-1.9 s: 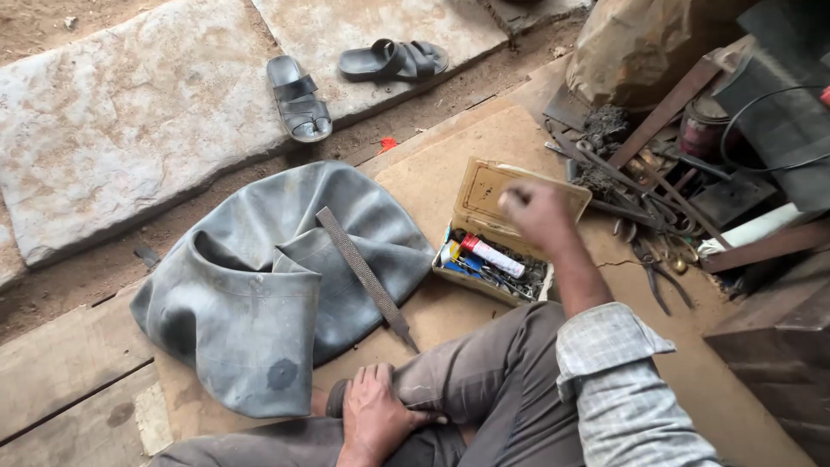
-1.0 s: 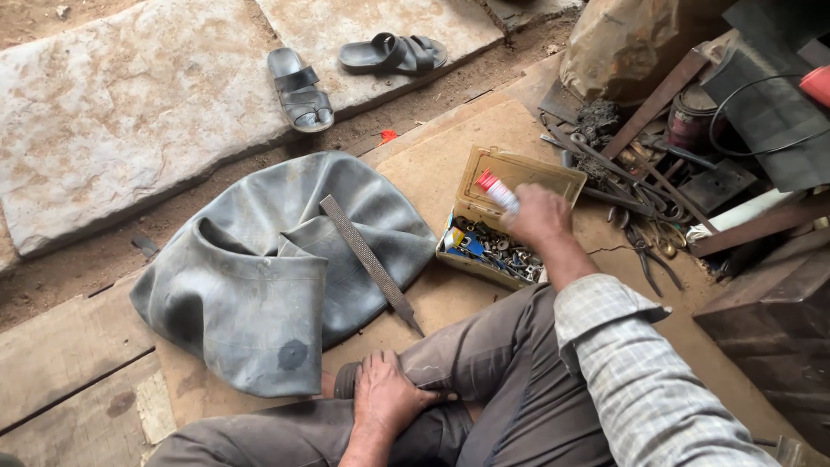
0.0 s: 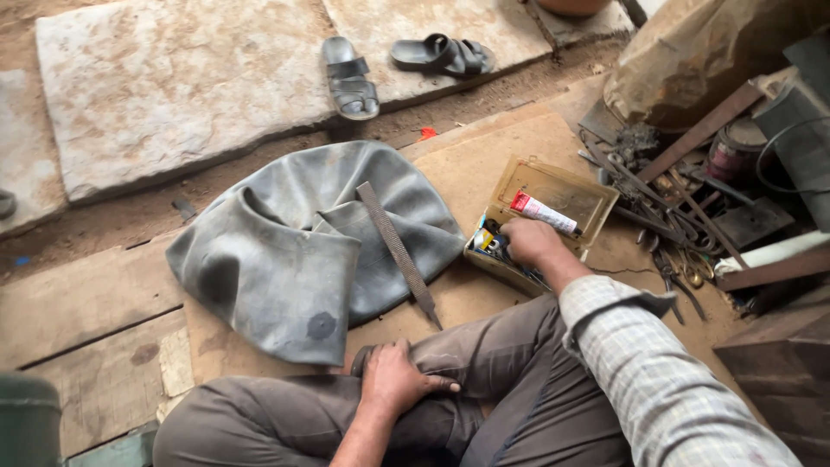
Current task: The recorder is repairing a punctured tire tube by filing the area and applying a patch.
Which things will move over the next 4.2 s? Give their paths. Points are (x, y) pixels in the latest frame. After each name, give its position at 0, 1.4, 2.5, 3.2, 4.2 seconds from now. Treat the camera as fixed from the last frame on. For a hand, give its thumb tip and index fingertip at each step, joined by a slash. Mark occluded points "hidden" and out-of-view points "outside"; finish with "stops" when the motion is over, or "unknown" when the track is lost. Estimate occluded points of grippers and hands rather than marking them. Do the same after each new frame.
left hand: (455, 392)/(405, 354) (389, 321)/(384, 331) (475, 313)/(483, 307) (473, 309)/(495, 288) (470, 308)/(495, 282)
right hand: (516, 246)/(507, 240) (417, 329)/(413, 316) (546, 224)/(542, 221) (515, 245)/(512, 241) (521, 254)/(514, 251)

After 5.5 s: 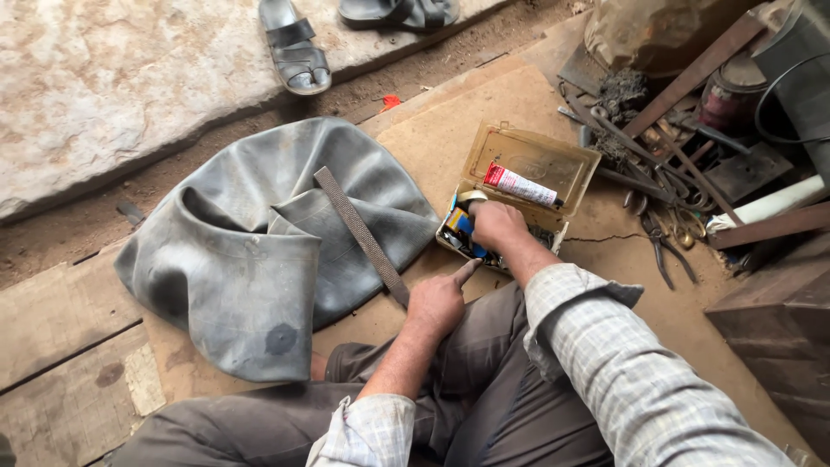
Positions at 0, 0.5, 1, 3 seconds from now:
small blue tire patch: hidden (517, 195) hidden (395, 329)
left hand: (454, 291)/(479, 259) (452, 285)/(476, 261) (452, 288)/(478, 260) (388, 336)/(386, 309)
right hand: (481, 231)/(471, 219) (517, 202)/(518, 175) (605, 294)/(599, 280) (659, 246)/(668, 245)

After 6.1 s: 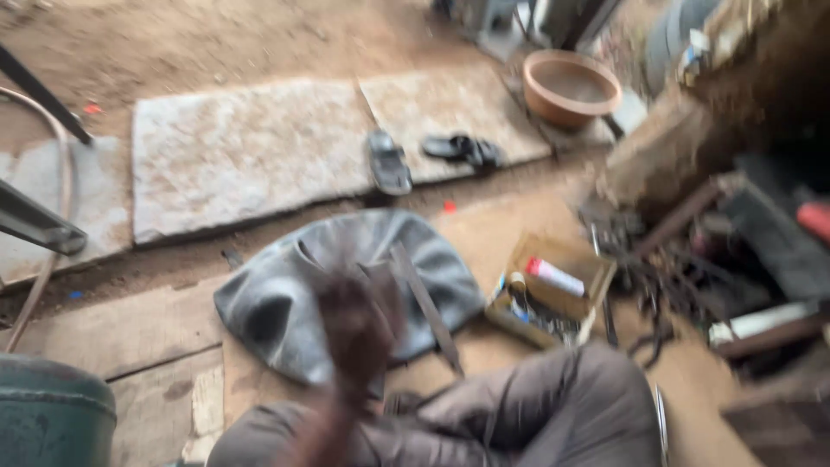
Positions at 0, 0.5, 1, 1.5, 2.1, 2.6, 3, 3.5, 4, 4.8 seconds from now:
small blue tire patch: hidden hidden (405, 303) (400, 310) (402, 317) (421, 324) (423, 333) stops
large metal scissors: hidden (711, 362) (470, 328) (456, 339) (438, 368) stops
left hand: (391, 284)/(359, 264) (347, 267)/(338, 244) (403, 308)/(402, 302) (395, 311)/(399, 303) (400, 316)/(400, 301) (410, 321)/(410, 322) (418, 326)/(418, 329) stops
right hand: (726, 445)/(721, 442) (702, 334)/(709, 339) (466, 341)/(468, 358) (452, 371)/(452, 374) (438, 402)/(435, 418) (438, 394)/(442, 407) (435, 394)/(443, 408) (434, 393)/(445, 409) stops

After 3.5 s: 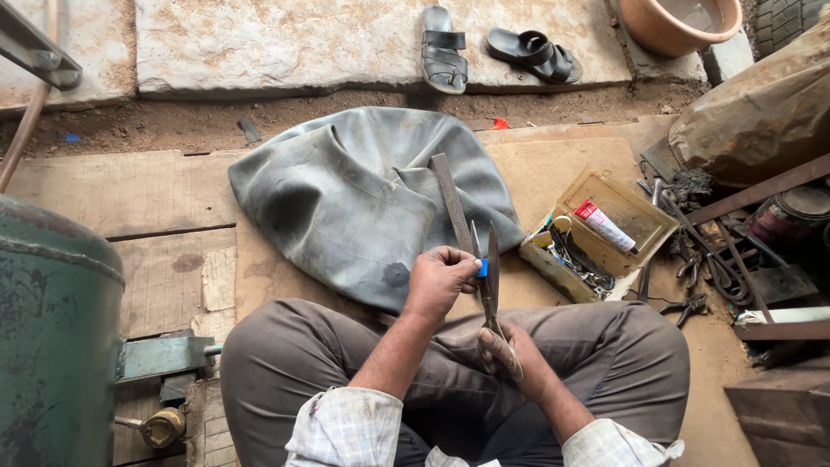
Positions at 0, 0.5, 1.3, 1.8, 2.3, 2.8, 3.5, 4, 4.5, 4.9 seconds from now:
small blue tire patch: (482, 267) (482, 268) (481, 268) (479, 271) (477, 272) (482, 285) (465, 275) (495, 288) (474, 263) (451, 257)
large metal scissors: (489, 304) (488, 304) (489, 304) (488, 308) (484, 306) (487, 305) (575, 248) (595, 236) (542, 266) (492, 292)
left hand: (480, 260)/(475, 262) (479, 261)/(475, 264) (480, 260)/(475, 263) (475, 260)/(473, 263) (473, 262)/(474, 265) (479, 271)/(475, 277) (453, 264)/(457, 266) (486, 274)/(488, 279) (471, 260)/(469, 261) (447, 260)/(450, 252)
right hand: (482, 332)/(486, 348) (481, 332)/(484, 346) (483, 333)/(491, 350) (477, 333)/(489, 353) (474, 336)/(479, 350) (479, 335)/(479, 350) (560, 282)/(554, 291) (577, 247)/(573, 269) (524, 296)/(549, 293) (484, 336)/(507, 309)

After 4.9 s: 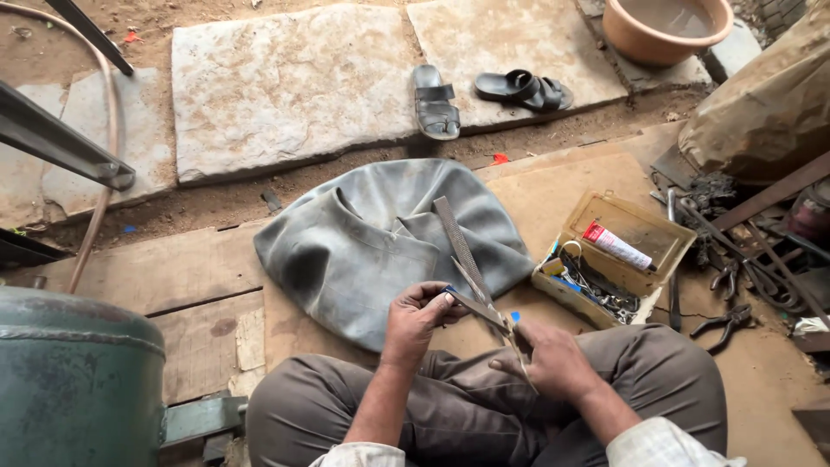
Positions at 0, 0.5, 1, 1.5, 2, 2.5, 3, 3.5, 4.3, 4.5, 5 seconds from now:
left hand: (446, 296)/(449, 287) (461, 298)/(464, 297) (461, 301)/(466, 298) (459, 297)/(460, 295) (452, 295)/(459, 292) (461, 302)/(468, 302) (460, 297)/(465, 296) (455, 298)/(458, 294) (462, 304)/(466, 304) (463, 302)/(468, 300) (456, 298)/(458, 289)
right hand: (492, 365)/(514, 335) (479, 360)/(508, 337) (479, 358)/(504, 331) (483, 349)/(510, 336) (478, 363)/(508, 338) (479, 358)/(504, 333) (483, 346)/(504, 328) stops

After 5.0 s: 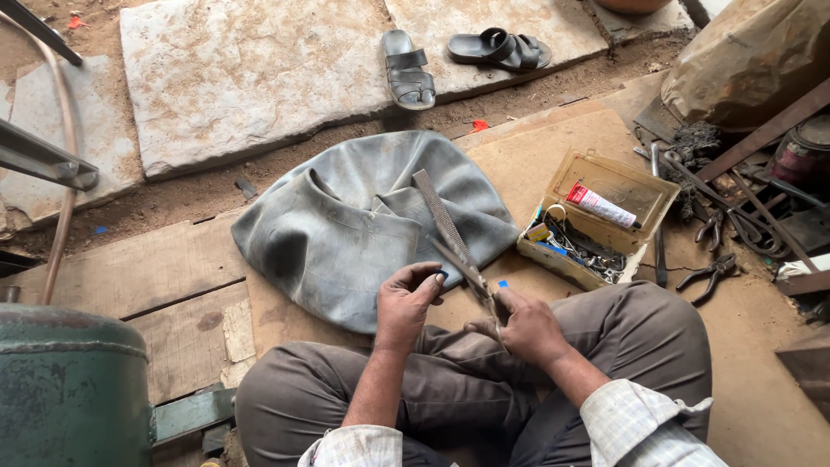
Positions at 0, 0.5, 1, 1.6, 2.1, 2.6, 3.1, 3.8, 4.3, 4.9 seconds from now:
white glue tube with red end: (602, 206) (602, 206) (602, 206) (602, 206) (602, 206) (602, 206) (604, 194) (666, 166) (456, 257) (437, 275)
small blue tire patch: (441, 274) hidden hidden (436, 274) (476, 293) (517, 311) (562, 332) stops
large metal scissors: (479, 283) (475, 293) (474, 294) (733, 257) (733, 385) hidden hidden hidden hidden hidden
left hand: (438, 277)/(440, 267) (438, 280)/(442, 274) (441, 280)/(444, 278) (438, 279)/(425, 250) (428, 276)/(430, 272) (558, 321)/(559, 312) (505, 316)/(496, 302) (432, 325)/(426, 313) (422, 287)/(415, 266) (407, 275)/(403, 270)
right hand: (468, 329)/(495, 306) (464, 336)/(487, 305) (465, 335)/(496, 316) (704, 259)/(698, 279) (725, 415)/(729, 437) (659, 232)/(663, 234) (603, 211)/(623, 190) (661, 172)/(656, 164) (482, 234)/(469, 239) (491, 255)/(472, 258)

